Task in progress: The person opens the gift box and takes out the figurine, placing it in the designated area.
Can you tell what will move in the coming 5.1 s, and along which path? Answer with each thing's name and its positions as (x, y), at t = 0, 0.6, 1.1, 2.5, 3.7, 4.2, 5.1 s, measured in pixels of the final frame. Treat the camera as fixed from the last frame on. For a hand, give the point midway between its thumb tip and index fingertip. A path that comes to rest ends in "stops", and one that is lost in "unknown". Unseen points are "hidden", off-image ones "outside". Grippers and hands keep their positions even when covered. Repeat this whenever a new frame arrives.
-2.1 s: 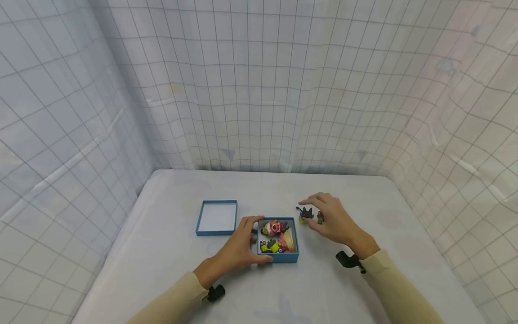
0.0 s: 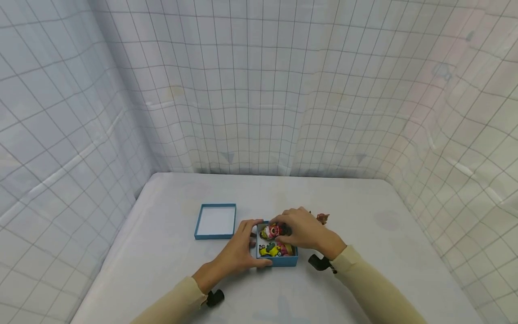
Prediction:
red and white bear figurine: (271, 231) (269, 234) (270, 234) (275, 229) (284, 224) (292, 219) (312, 210)
right hand: (266, 232) (262, 233) (261, 234) (264, 231) (273, 224) (282, 220) (302, 211)

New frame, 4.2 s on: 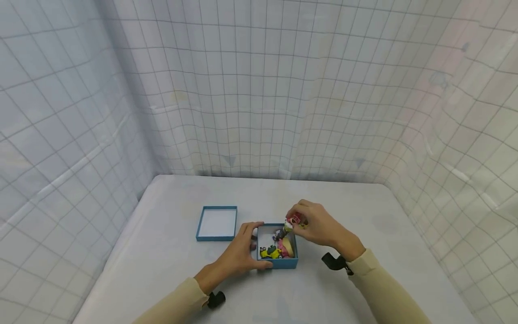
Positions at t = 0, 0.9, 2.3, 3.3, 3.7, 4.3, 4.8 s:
red and white bear figurine: (292, 221) (312, 213) (339, 207) (337, 221) stops
right hand: (282, 222) (302, 214) (329, 208) (327, 219) (328, 220) (328, 221) (327, 216)

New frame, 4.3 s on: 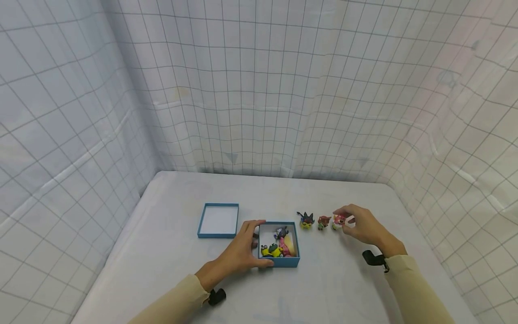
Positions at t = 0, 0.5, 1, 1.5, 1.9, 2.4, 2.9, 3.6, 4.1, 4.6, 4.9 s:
right hand: (330, 220) (330, 216) (324, 214) (313, 217) (305, 222) (291, 230) (280, 240) (277, 245) stops

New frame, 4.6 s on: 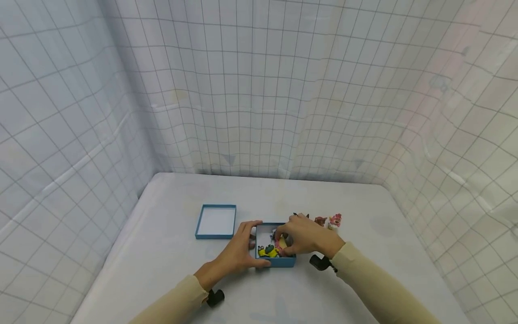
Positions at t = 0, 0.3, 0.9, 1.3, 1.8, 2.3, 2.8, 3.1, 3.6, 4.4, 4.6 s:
pink bear figurine on a cream base: (282, 244) (281, 243) (281, 242) (280, 240) (282, 239) (287, 236) (291, 232) (295, 228) (305, 225) (322, 218) (329, 214)
right hand: (271, 248) (272, 247) (272, 243) (270, 242) (272, 241) (279, 237) (284, 232) (289, 228) (301, 224) (318, 218) (324, 215)

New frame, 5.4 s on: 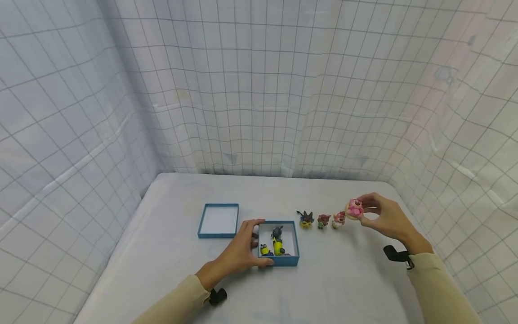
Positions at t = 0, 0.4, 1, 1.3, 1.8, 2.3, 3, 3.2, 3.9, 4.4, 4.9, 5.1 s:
pink bear figurine on a cream base: (355, 210) (358, 211) (355, 219) stops
right hand: (350, 210) (354, 213) (348, 220) (348, 222) (347, 221) (348, 221) (351, 213) (349, 212) (337, 210) (326, 214) (311, 218) (304, 220)

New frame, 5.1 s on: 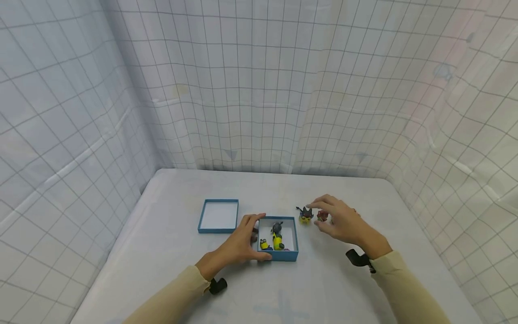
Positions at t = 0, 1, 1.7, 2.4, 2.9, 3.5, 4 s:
right hand: (303, 216) (278, 227) (269, 231) (262, 234) stops

